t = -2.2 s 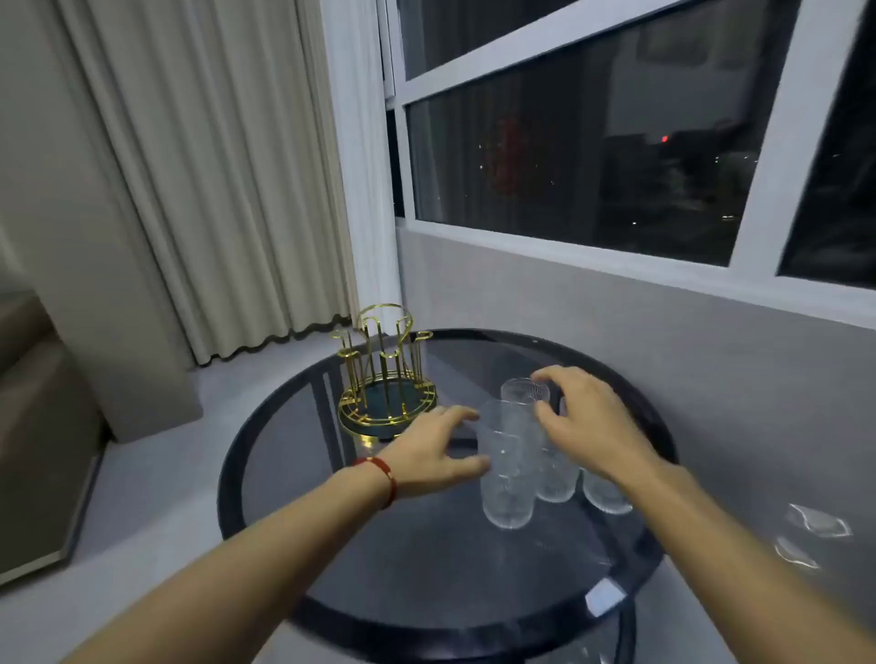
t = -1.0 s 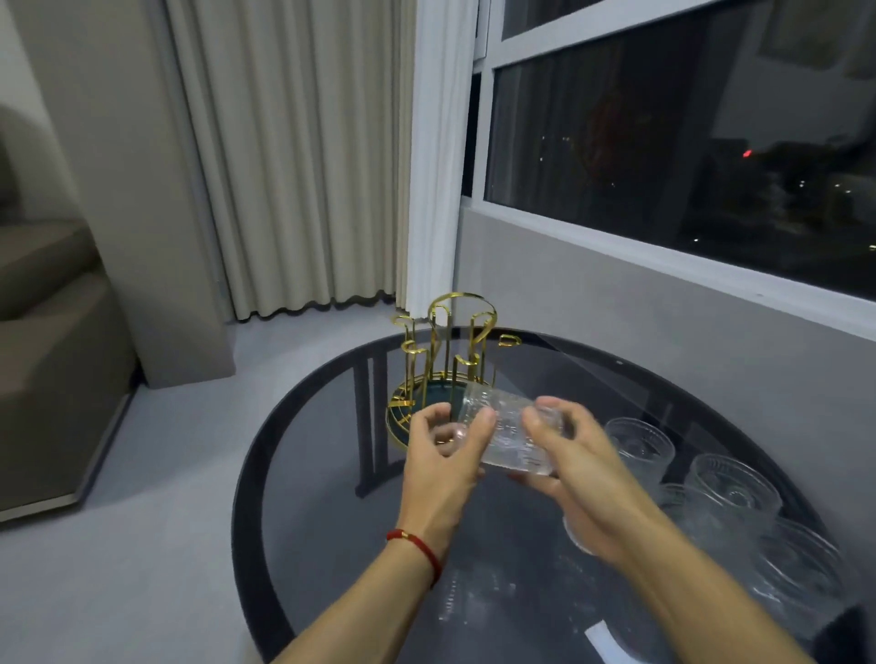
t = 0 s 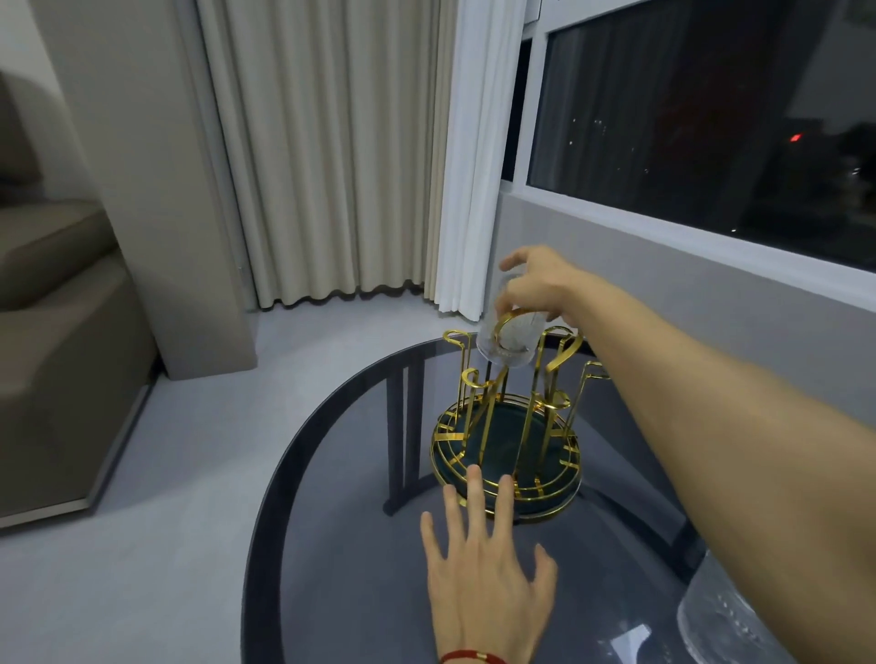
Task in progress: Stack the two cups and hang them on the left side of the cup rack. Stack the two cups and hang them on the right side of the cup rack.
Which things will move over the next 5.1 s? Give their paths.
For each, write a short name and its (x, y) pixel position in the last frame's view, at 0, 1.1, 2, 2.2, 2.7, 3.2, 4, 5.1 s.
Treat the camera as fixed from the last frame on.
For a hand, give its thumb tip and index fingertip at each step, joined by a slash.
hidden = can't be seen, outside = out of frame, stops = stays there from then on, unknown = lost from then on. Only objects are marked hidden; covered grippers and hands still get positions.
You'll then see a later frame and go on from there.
clear ribbed glass cup: (511, 329) (498, 349) stops
clear ribbed glass cup: (724, 619) (724, 619) (731, 612) (640, 558) (682, 502) (622, 301) (548, 356) (548, 362)
left hand: (552, 567)/(513, 498) (542, 552)/(507, 475) (800, 662)/(701, 543) (703, 576)/(612, 486) (573, 524)/(556, 483) (556, 554)/(527, 478) (546, 569)/(526, 496) outside/(694, 561)
right hand: (494, 311)/(499, 270) (663, 340)/(623, 317) outside (741, 616)/(718, 544) (723, 497)/(754, 446) (626, 285)/(668, 252) (566, 369)/(539, 323) outside

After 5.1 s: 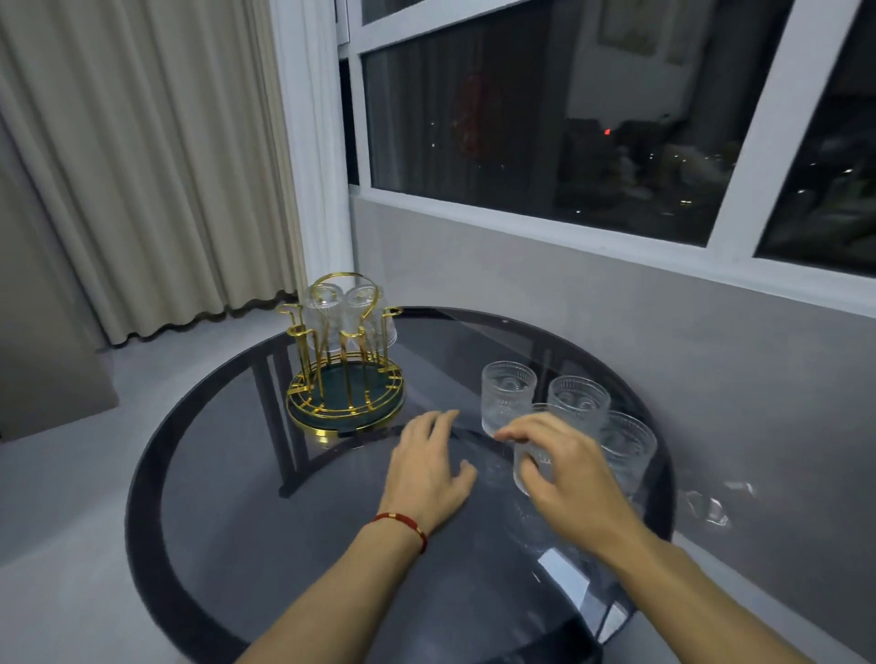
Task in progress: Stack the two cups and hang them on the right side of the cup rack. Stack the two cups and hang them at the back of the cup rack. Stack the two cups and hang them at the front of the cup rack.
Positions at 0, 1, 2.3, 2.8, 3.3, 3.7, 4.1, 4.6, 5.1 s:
clear ribbed glass cup: (537, 449) (437, 423) (276, 305) (286, 335) stops
clear ribbed glass cup: (623, 453) (623, 453) (623, 453) (623, 453) (623, 453) (619, 456) (615, 459) (533, 451) (412, 403)
left hand: (469, 460)/(453, 410) (446, 421)/(408, 394) (353, 458)/(341, 403) (350, 459)/(339, 403) (380, 460)/(367, 404) (513, 468)/(501, 402) (528, 470)/(519, 416) (549, 487)/(520, 406) (423, 430)/(379, 387)
right hand: (529, 455)/(497, 439) (462, 420)/(456, 419) (255, 300)/(268, 254) (280, 329)/(283, 303) (402, 415)/(387, 385) (559, 436)/(605, 388) (577, 456)/(641, 430) (509, 451)/(524, 416) (432, 388)/(427, 385)

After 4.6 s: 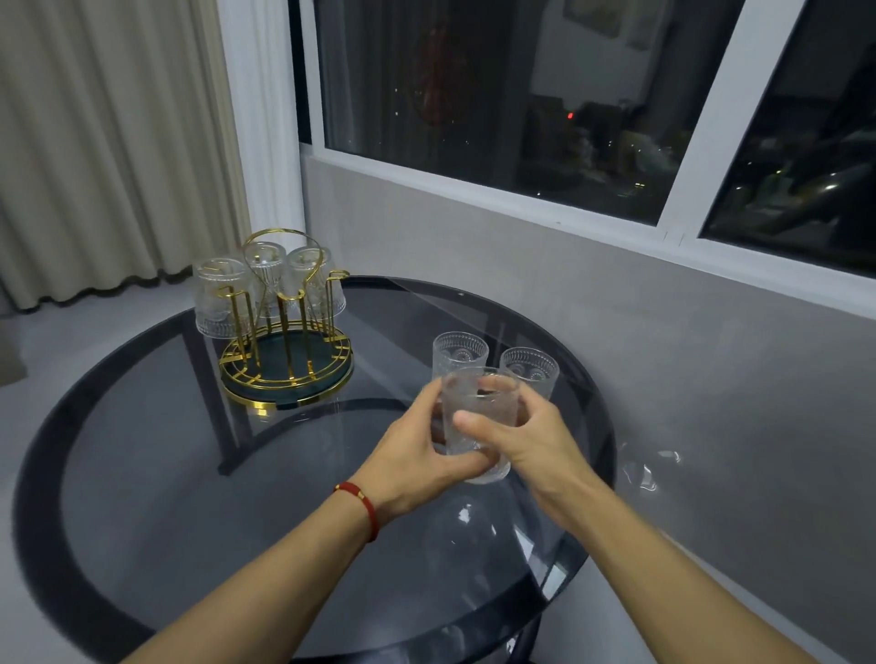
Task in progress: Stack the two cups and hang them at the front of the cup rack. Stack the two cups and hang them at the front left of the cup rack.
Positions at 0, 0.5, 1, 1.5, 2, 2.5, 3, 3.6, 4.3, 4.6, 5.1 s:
clear ribbed glass cup: (480, 422) (353, 371) (348, 253) (330, 302) stops
clear ribbed glass cup: (528, 379) (528, 379) (528, 379) (528, 379) (528, 379) (528, 379) (519, 389) (393, 381) (269, 303) (235, 274) (231, 328)
left hand: (495, 457)/(469, 376) (366, 401)/(321, 355) (329, 422)/(300, 369) (329, 425)/(301, 372) (330, 425)/(307, 375) (398, 427)/(395, 370) (425, 434)/(422, 377) (420, 396)/(381, 346) (266, 380)/(262, 363) (306, 433)/(281, 377) (305, 441)/(281, 381)
right hand: (456, 422)/(473, 386) (378, 357)/(374, 354) (336, 239)/(372, 202) (309, 291)/(332, 256) (341, 318)/(343, 273) (485, 392)/(529, 336) (492, 388)/(543, 372) (380, 431)/(395, 345) (278, 282)/(303, 248) (214, 256)/(237, 213) (199, 303)/(225, 270)

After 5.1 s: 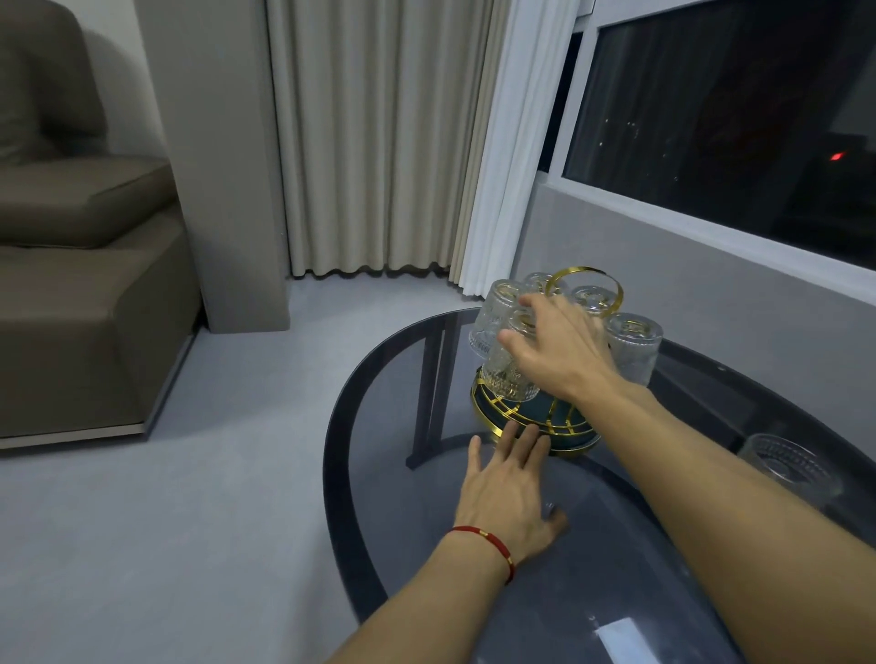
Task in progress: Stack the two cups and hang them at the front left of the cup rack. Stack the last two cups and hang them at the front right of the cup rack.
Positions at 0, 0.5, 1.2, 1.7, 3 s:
clear ribbed glass cup: (786, 475) (786, 475) (768, 491) (674, 498) (580, 375)
left hand: (562, 504)/(544, 426) (581, 509)/(567, 437) (682, 522)/(662, 459) (702, 486)/(633, 423) (566, 494)/(547, 425)
right hand: (502, 329)/(522, 299) (589, 381)/(596, 344) (727, 490)/(790, 487) (683, 520)/(677, 456) (569, 348)/(574, 330)

